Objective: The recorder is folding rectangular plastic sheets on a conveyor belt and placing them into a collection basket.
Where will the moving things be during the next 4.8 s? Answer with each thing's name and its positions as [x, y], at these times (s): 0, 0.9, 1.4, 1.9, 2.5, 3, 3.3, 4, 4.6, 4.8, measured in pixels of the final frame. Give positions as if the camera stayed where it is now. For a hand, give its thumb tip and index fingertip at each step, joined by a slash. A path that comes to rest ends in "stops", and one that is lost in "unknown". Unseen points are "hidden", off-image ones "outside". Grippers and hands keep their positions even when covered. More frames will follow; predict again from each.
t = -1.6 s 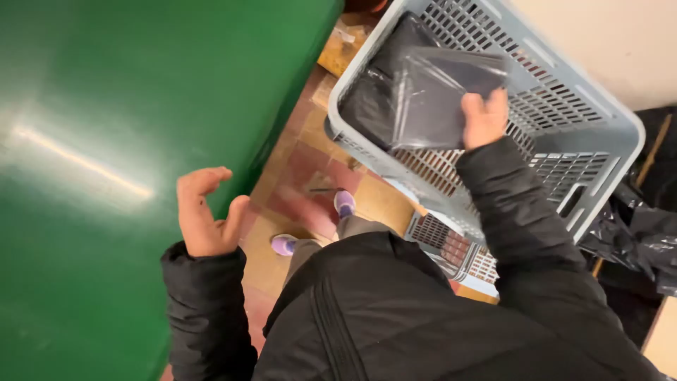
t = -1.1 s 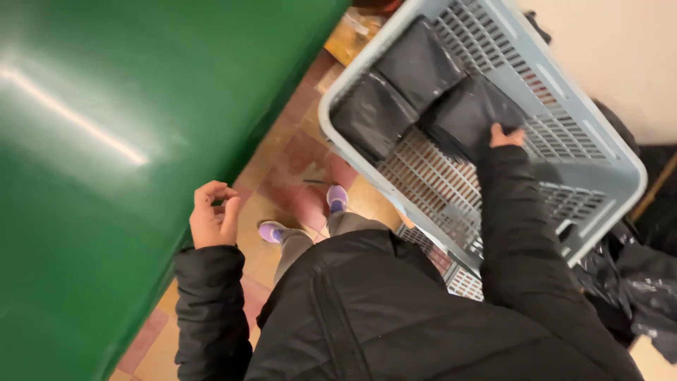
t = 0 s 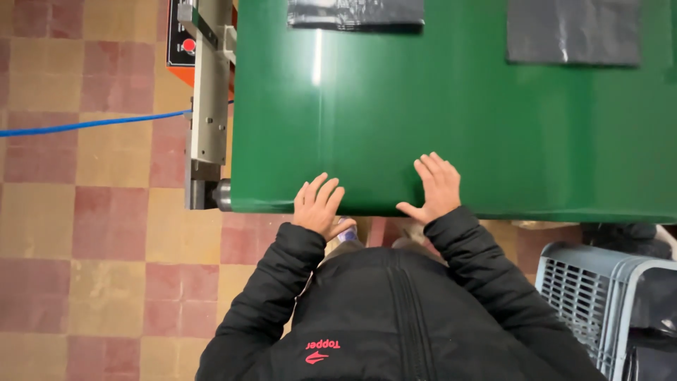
glossy black plastic sheet: [357, 13] [347, 91] [348, 93] [349, 87] [333, 96] [337, 109] [361, 136] [348, 154] [372, 148] [372, 148]
dark grey plastic sheet: [573, 30] [573, 30] [573, 30] [573, 30] [573, 30] [573, 30] [573, 30] [573, 30] [633, 155] [651, 144]
left hand: [353, 221]/[340, 188] [326, 194]/[325, 186] [284, 43]/[290, 43] [298, 34]/[284, 27] [261, 60]/[300, 60] [285, 139]/[274, 107] [329, 180]/[324, 172] [319, 136]/[304, 134] [564, 247]/[591, 246] [604, 235]/[634, 230]
right hand: [398, 204]/[417, 164] [384, 197]/[377, 188] [407, 58]/[409, 50] [384, 30]/[391, 7] [367, 78]/[361, 69] [365, 135]/[358, 127] [333, 184]/[315, 163] [425, 241]/[408, 236] [580, 272]/[588, 254] [613, 271]/[630, 256]

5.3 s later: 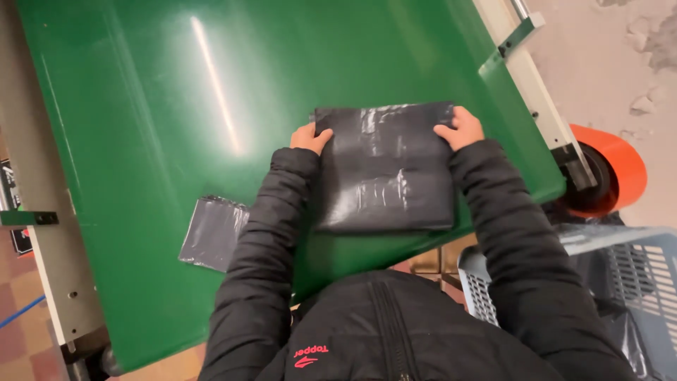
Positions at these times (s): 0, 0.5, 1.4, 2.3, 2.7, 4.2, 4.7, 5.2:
glossy black plastic sheet: [215, 233] [215, 233] [215, 233] [215, 233] [215, 233] [240, 235] [497, 263] [485, 219]
dark grey plastic sheet: [385, 167] [386, 183] [395, 203] [418, 201] [419, 203] [247, 235] [497, 265] [485, 219]
left hand: [330, 130]/[326, 127] [328, 136]/[315, 130] [350, 249]/[355, 229] [400, 189]/[385, 185] [390, 194]/[380, 187] [243, 221]/[236, 206] [345, 245]/[345, 231] [321, 243]/[318, 231]
right hand: [437, 125]/[442, 110] [412, 125]/[423, 107] [428, 245]/[425, 239] [432, 217]/[431, 218] [424, 213]/[430, 220] [251, 231]/[254, 202] [512, 276]/[522, 274] [483, 228]/[522, 226]

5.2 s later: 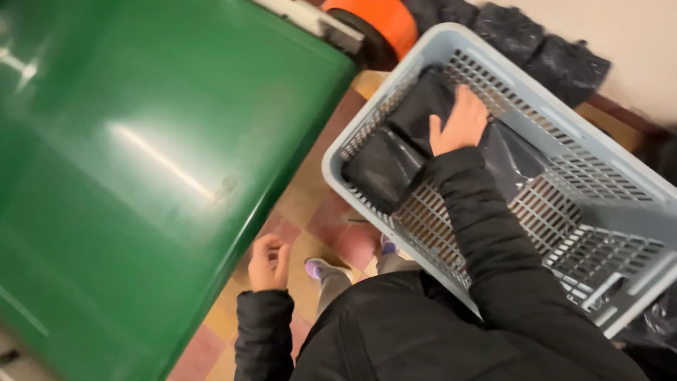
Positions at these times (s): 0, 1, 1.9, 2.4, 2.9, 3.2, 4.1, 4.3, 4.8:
glossy black plastic sheet: hidden outside [111, 290] [145, 275] [160, 257] [172, 233] [186, 232] [190, 232] [198, 231]
left hand: [286, 245]/[277, 236] [232, 310]/[215, 316] [207, 325]/[192, 323] [194, 342]/[192, 339] [106, 308]/[110, 302] [138, 273]/[141, 274] [136, 266]/[115, 270] [174, 242]/[151, 230] [128, 277]/[151, 255]
right hand: [430, 118]/[463, 89] [284, 194]/[289, 187] [243, 283]/[216, 284] [267, 245]/[259, 244] [180, 200]/[170, 194] [149, 197]/[145, 192] [164, 189]/[149, 172] [168, 189]/[159, 179] [181, 244]/[171, 247]

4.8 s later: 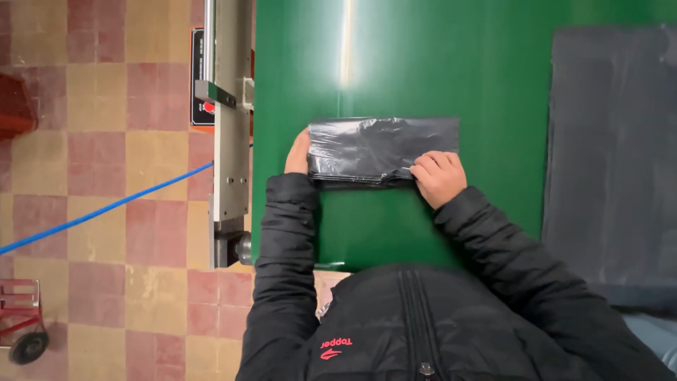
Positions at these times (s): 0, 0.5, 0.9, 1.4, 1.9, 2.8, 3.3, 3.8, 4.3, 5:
glossy black plastic sheet: [383, 151] [386, 172] [383, 165] [372, 180] [414, 171] stops
dark grey plastic sheet: [613, 164] [613, 164] [613, 164] [613, 164] [650, 164] [582, 115] [582, 109] [620, 139] [629, 171] [628, 169]
left hand: [301, 133]/[322, 129] [342, 213]/[336, 213] [351, 161]/[343, 170] [435, 225]/[436, 192] [613, 275]/[643, 268] [536, 58]/[523, 57] [592, 100]/[578, 90] [558, 138]/[535, 101] [588, 205]/[578, 202] [625, 158]/[612, 151]
right hand: [417, 172]/[413, 169] [371, 230]/[355, 212] [404, 185]/[396, 177] [534, 263]/[507, 260] [625, 288]/[643, 265] outside [660, 49]/[662, 40] [669, 182]/[670, 172] [581, 222]/[583, 210] [628, 191]/[628, 195]

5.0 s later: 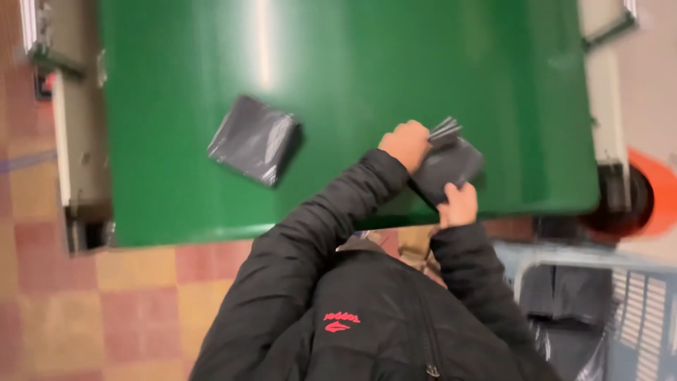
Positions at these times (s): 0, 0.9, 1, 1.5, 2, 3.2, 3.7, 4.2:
glossy black plastic sheet: [254, 141] [264, 124] [263, 125] [372, 203] [534, 257] hidden hidden hidden
dark grey plastic sheet: [446, 164] [234, 108] [233, 105] [414, 206] [546, 260] hidden hidden hidden
glossy black plastic sheet: hidden hidden hidden hidden hidden [210, 98] [184, 89] [189, 89]
left hand: [431, 146]/[422, 140] [245, 102]/[225, 87] [242, 100]/[229, 90] [379, 186]/[399, 174] [375, 192]/[375, 176] [223, 239]/[207, 192] [188, 201]/[188, 195] [127, 190]/[132, 179]
right hand: [448, 185]/[449, 189] [265, 127]/[292, 95] [261, 131]/[286, 86] [389, 209]/[399, 181] [553, 275]/[568, 276] [262, 235]/[255, 187] [264, 210]/[247, 184] [292, 175]/[282, 162]

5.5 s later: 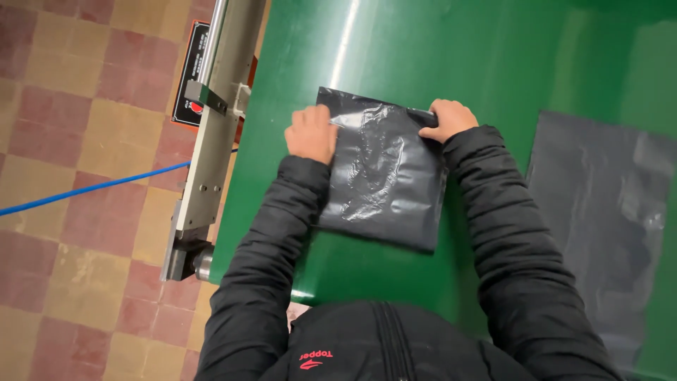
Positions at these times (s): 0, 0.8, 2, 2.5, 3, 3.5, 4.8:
glossy black plastic sheet: [381, 171] [380, 199] [397, 248] [393, 235] stops
dark grey plastic sheet: [605, 233] [605, 233] [605, 233] [654, 349] outside [595, 241] outside
left hand: [337, 127]/[327, 117] [321, 187]/[314, 158] [382, 243]/[366, 230] [540, 357]/[569, 363] [600, 309]/[594, 299] [535, 172]/[520, 167] [545, 293]/[565, 285]
right hand: [421, 131]/[434, 110] [416, 238]/[414, 237] [428, 321]/[415, 302] [546, 377]/[556, 354] outside [658, 205]/outside [645, 325]/[655, 317]

